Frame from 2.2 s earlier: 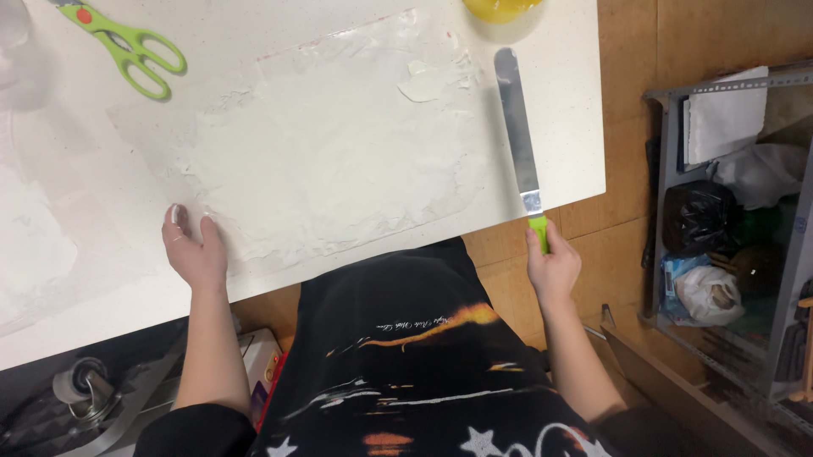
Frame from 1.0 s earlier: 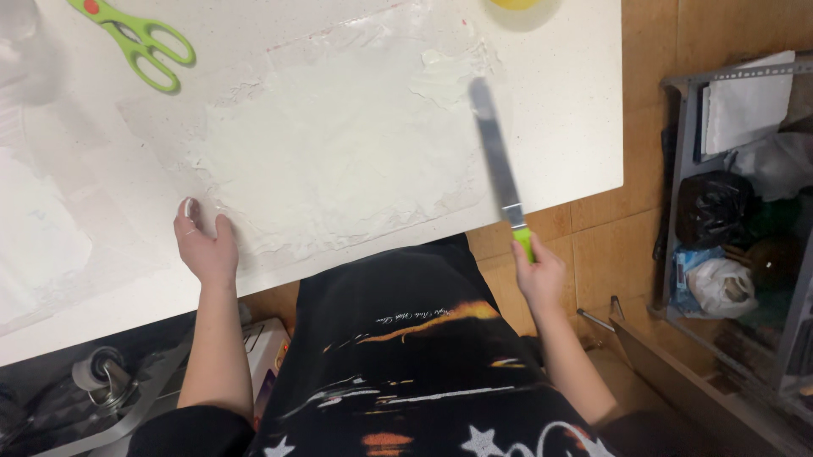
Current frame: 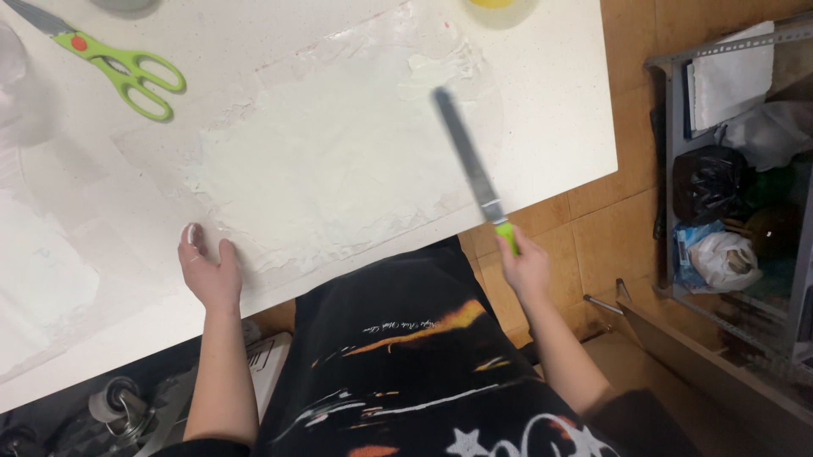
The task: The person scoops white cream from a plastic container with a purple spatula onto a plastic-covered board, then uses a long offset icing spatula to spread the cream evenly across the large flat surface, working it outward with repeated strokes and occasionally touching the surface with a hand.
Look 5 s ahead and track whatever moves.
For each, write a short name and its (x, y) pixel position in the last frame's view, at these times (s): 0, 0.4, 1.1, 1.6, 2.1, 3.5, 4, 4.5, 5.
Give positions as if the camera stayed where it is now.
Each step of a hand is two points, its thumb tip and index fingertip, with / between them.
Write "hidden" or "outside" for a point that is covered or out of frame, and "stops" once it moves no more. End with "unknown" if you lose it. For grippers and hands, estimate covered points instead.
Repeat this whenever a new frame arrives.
green-handled offset icing spatula: (478, 176) (437, 157) (475, 145) (496, 155) (526, 117) (415, 133) (428, 157) (451, 151) (406, 141)
left hand: (223, 241)/(190, 224) (224, 242)/(192, 224) (226, 239)/(193, 224) (210, 238)/(177, 225) (373, 175)/(372, 151) (382, 219)/(380, 197) (301, 23)/outside outside outside
right hand: (498, 236)/(510, 224) (477, 217)/(489, 203) (496, 214)/(511, 202) (519, 224)/(519, 213) (547, 197)/(533, 193) (460, 202)/(471, 188) (461, 228)/(472, 215) (465, 232)/(476, 221) (434, 221)/(441, 210)

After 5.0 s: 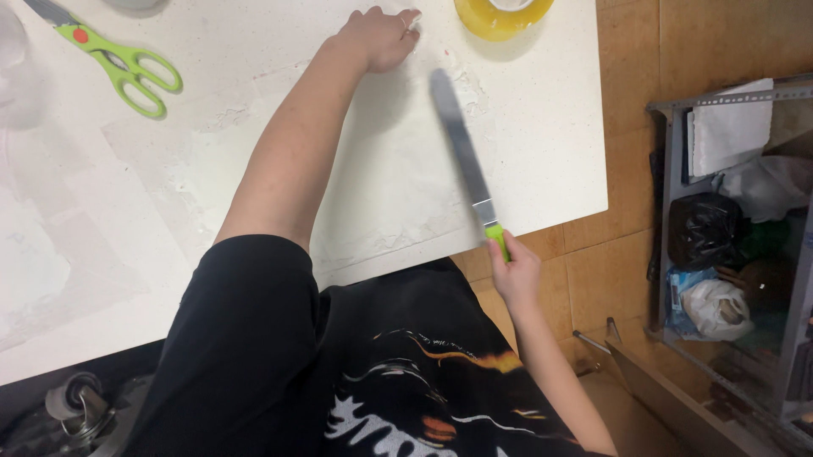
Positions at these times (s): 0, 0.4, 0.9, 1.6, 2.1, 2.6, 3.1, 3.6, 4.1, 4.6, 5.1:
green-handled offset icing spatula: (470, 168) (470, 163) (443, 163) (493, 160) (501, 181) (527, 177) (440, 150) (464, 140) (474, 107) (483, 106) (428, 128)
left hand: (418, 34)/(420, 6) (419, 33)/(420, 2) (420, 32)/(420, 2) (421, 32)/(419, 3) (425, 31)/(422, 4) (389, 40)/outside (278, 207)/(270, 190) (314, 215)/(306, 196) (315, 225)/(303, 208) (303, 239)/(291, 221) (211, 272)/(192, 257)
right hand: (488, 240)/(494, 231) (486, 233)/(494, 224) (479, 233)/(489, 219) (510, 230)/(521, 220) (519, 250)/(530, 240) (539, 259)/(534, 250) (490, 206)/(495, 192) (510, 195)/(516, 183) (517, 167)/(521, 158) (528, 172)/(526, 164) (470, 181)/(448, 194)

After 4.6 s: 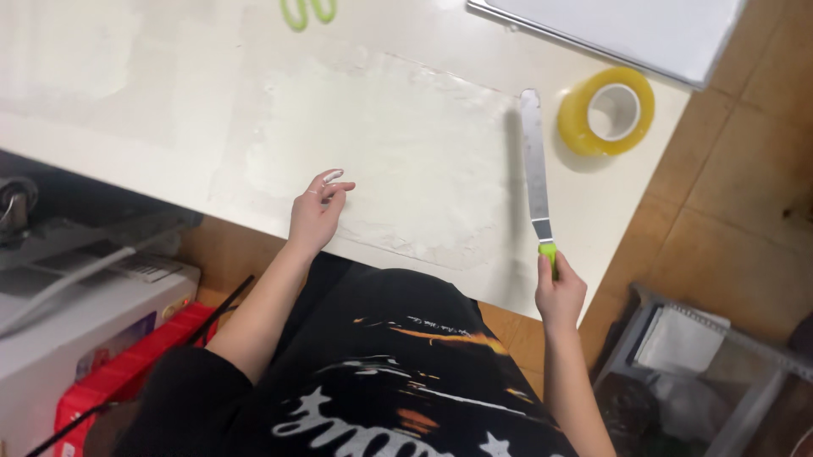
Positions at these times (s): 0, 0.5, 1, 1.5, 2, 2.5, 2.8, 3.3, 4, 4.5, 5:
green-handled offset icing spatula: (537, 188) (493, 174) (427, 212) (420, 259) (478, 288) (497, 220) (471, 212) (455, 206) (456, 212) (412, 200) (356, 188)
green-handled scissors: (306, 9) (306, 9) (306, 9) outside outside stops
left hand: (340, 191)/(339, 172) (246, 167)/(240, 146) (276, 94)/(282, 71) (334, 25)/outside (293, 73)/(295, 41) (239, 118)/(241, 91) (235, 113)/(237, 88) (234, 112)/(235, 87) (236, 114)/(236, 89) (237, 115)/(237, 89) (240, 119)/(239, 89)
right hand: (540, 258)/(541, 251) (497, 234)/(474, 233) (413, 261)/(396, 256) (392, 300)/(378, 290) (433, 320)/(428, 316) (468, 279)/(487, 272) (444, 279)/(461, 269) (442, 276)/(457, 266) (433, 281)/(450, 271) (401, 272)/(417, 261) (351, 262)/(366, 249)

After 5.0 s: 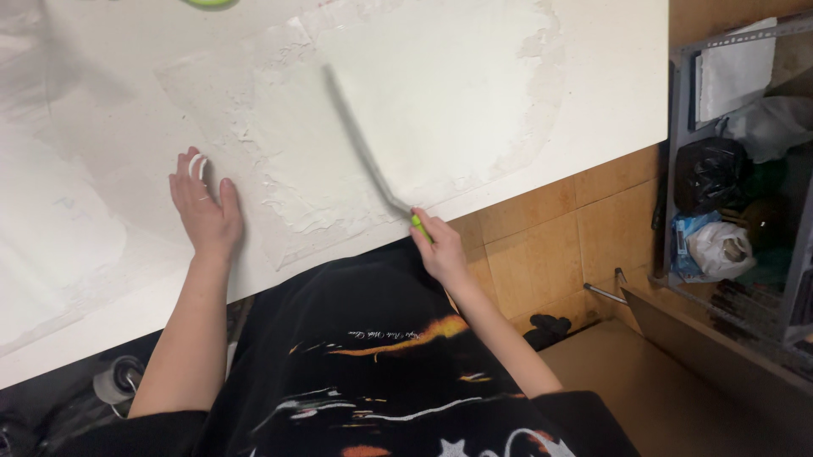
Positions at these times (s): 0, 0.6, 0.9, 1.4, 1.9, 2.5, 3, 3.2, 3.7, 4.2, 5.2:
green-handled offset icing spatula: (370, 164) (368, 147) (318, 187) (357, 159) (448, 120) (344, 151) (390, 106) (316, 165) (415, 147) (438, 143) (447, 137)
right hand: (417, 229)/(419, 209) (403, 227)/(407, 208) (380, 245)/(381, 224) (393, 236)/(397, 216) (460, 201)/(470, 183) (395, 215)/(395, 194) (421, 189)/(428, 169) (375, 223)/(374, 202) (435, 224)/(442, 207) (457, 222)/(466, 206) (463, 215)/(473, 198)

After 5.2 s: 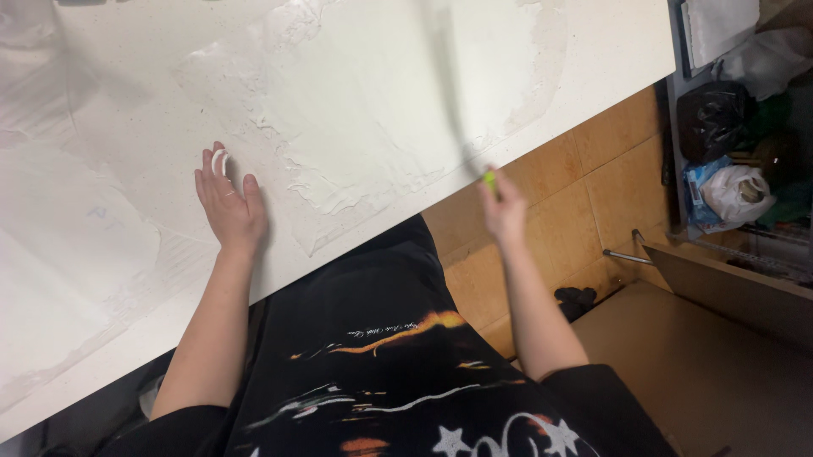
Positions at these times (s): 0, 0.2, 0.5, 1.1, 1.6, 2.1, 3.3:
green-handled offset icing spatula: (453, 108) (502, 93) (423, 145) (448, 111) (344, 196) (351, 171) (359, 127)
left hand: (249, 179)/(223, 152) (249, 178)/(222, 152) (249, 180)/(222, 153) (250, 180)/(224, 151) (255, 177)/(226, 150) (259, 177)/(232, 151) (360, 184)/(345, 139)
right hand: (481, 184)/(489, 165) (513, 172)/(521, 155) (468, 213)/(469, 192) (478, 185)/(483, 168) (406, 245)/(402, 224) (393, 237)/(392, 217) (407, 174)/(391, 182)

